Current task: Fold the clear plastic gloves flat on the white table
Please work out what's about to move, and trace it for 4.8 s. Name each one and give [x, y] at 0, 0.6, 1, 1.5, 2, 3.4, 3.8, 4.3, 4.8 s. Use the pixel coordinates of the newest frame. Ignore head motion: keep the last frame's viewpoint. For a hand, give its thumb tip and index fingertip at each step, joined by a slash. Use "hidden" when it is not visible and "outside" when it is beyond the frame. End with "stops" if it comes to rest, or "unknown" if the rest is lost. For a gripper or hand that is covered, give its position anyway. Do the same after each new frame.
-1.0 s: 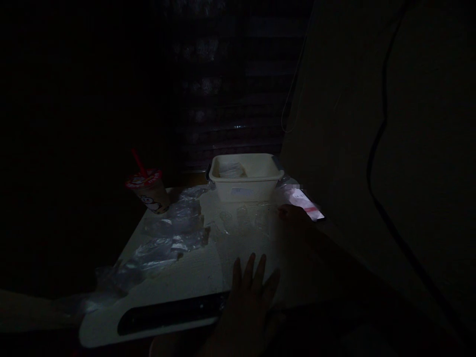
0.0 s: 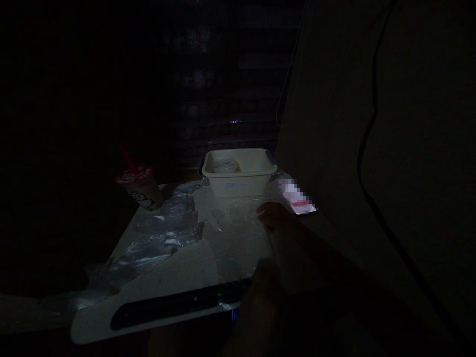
clear plastic glove: [244, 238] [241, 234] [247, 240] [247, 241] [249, 241] [250, 242] [249, 241] [242, 245] [236, 244]
left hand: [292, 303]/[290, 283] [265, 269]/[269, 255] [255, 248]/[251, 231] [255, 248]/[255, 231] [258, 249]/[255, 230] [256, 247]/[260, 230] [241, 234]/[244, 216] [217, 257]/[219, 244] [220, 251]/[219, 237]
right hand: [259, 219]/[257, 215] [254, 215]/[252, 220] [261, 233]/[258, 224] [254, 240]/[253, 216] [269, 261]/[267, 238] [269, 275]/[263, 239] [276, 255]/[270, 234] [217, 217]/[211, 217] [209, 215]/[207, 216]

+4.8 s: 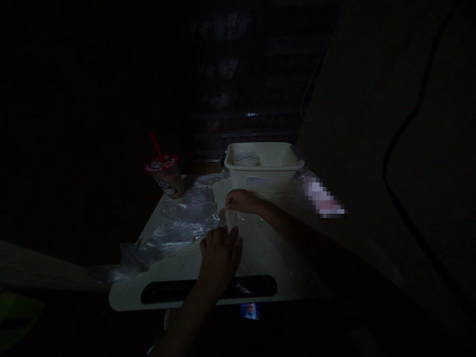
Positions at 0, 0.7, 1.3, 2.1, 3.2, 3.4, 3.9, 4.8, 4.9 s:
clear plastic glove: [254, 238] [258, 240] [256, 240] [255, 238] [263, 241] stops
left hand: [239, 244]/[238, 229] [239, 241]/[240, 223] [247, 249]/[245, 227] unknown
right hand: [228, 207]/[226, 208] [259, 223]/[256, 225] [251, 239]/[244, 222] [257, 243]/[256, 223] [296, 299]/[284, 278] [295, 296]/[284, 276] [300, 288]/[284, 285] [298, 264]/[286, 259] [298, 263]/[287, 260]

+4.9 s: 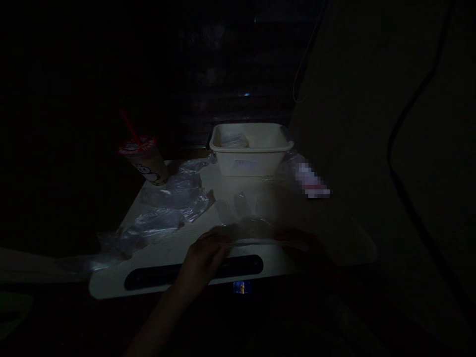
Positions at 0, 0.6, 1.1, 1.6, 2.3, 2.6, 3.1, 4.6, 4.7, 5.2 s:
clear plastic glove: [251, 222] [250, 224] [247, 225] [245, 218] [240, 217] [240, 218] [240, 218] [245, 219] [244, 219] [241, 219]
left hand: [226, 247]/[234, 244] [222, 241]/[228, 235] [221, 230]/[223, 224] [221, 222]/[219, 218] [217, 235]/[214, 223] [216, 236]/[214, 224] [216, 236]/[214, 225] [246, 235]/[237, 213] [246, 235]/[237, 213] [243, 236]/[230, 212]
right hand: [284, 242]/[274, 240] [280, 237]/[275, 240] [271, 225]/[271, 232] [269, 221]/[267, 209] [265, 226]/[264, 207] [263, 226]/[264, 210] [264, 227]/[264, 212] [268, 223]/[263, 204] [256, 220]/[252, 201] [244, 225]/[249, 204]

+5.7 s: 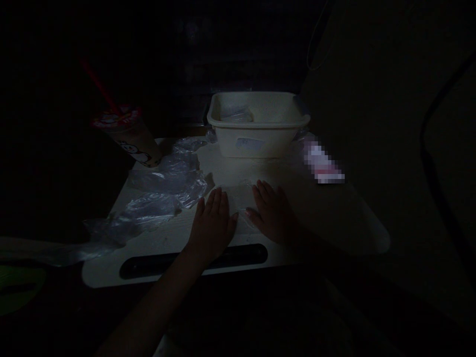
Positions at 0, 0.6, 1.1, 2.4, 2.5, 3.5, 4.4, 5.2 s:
clear plastic glove: [242, 205] [242, 205] [242, 205] [242, 205] [242, 205] [242, 205] [247, 204] [237, 180]
left hand: [235, 216]/[226, 195] [236, 217]/[225, 195] [236, 217]/[225, 195] [236, 217]/[226, 195] [236, 217]/[226, 195] [232, 216]/[225, 195] [250, 233]/[256, 226] [219, 165]/[222, 170]

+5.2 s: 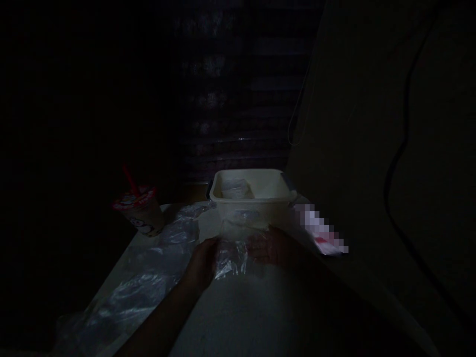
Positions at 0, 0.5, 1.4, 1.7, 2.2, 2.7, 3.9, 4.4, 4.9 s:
clear plastic glove: [238, 254] [239, 256] [238, 247] [240, 258] [249, 256] [239, 255] [243, 252] stops
left hand: [221, 238]/[223, 243] [230, 247]/[230, 246] unknown
right hand: [265, 224]/[249, 239] [256, 240]/[253, 242] [262, 244]/[254, 242] [264, 244]/[261, 246] [267, 234]/[261, 234] [240, 259]/[237, 236] [240, 268]/[248, 242] [247, 263]/[260, 239] [247, 263]/[259, 238]

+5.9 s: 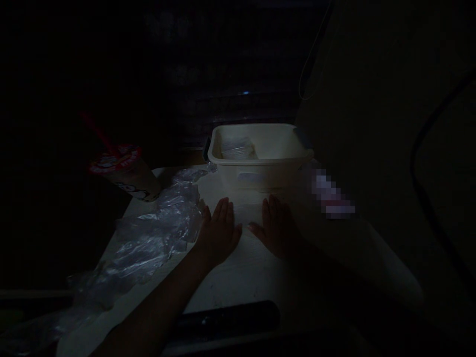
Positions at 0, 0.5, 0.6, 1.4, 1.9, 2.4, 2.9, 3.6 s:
clear plastic glove: [248, 215] [248, 215] [248, 215] [248, 215] [253, 226] stops
left hand: [240, 226]/[233, 205] [240, 225]/[233, 205] [240, 225]/[233, 205] [239, 225]/[233, 205] [246, 233]/[246, 208] unknown
right hand: [249, 225]/[264, 202] [249, 225]/[264, 202] [249, 225]/[264, 202] [252, 220]/[262, 203] [259, 212]/[260, 212] [258, 214]/[259, 215] [256, 214]/[256, 214] [257, 218]/[256, 219]

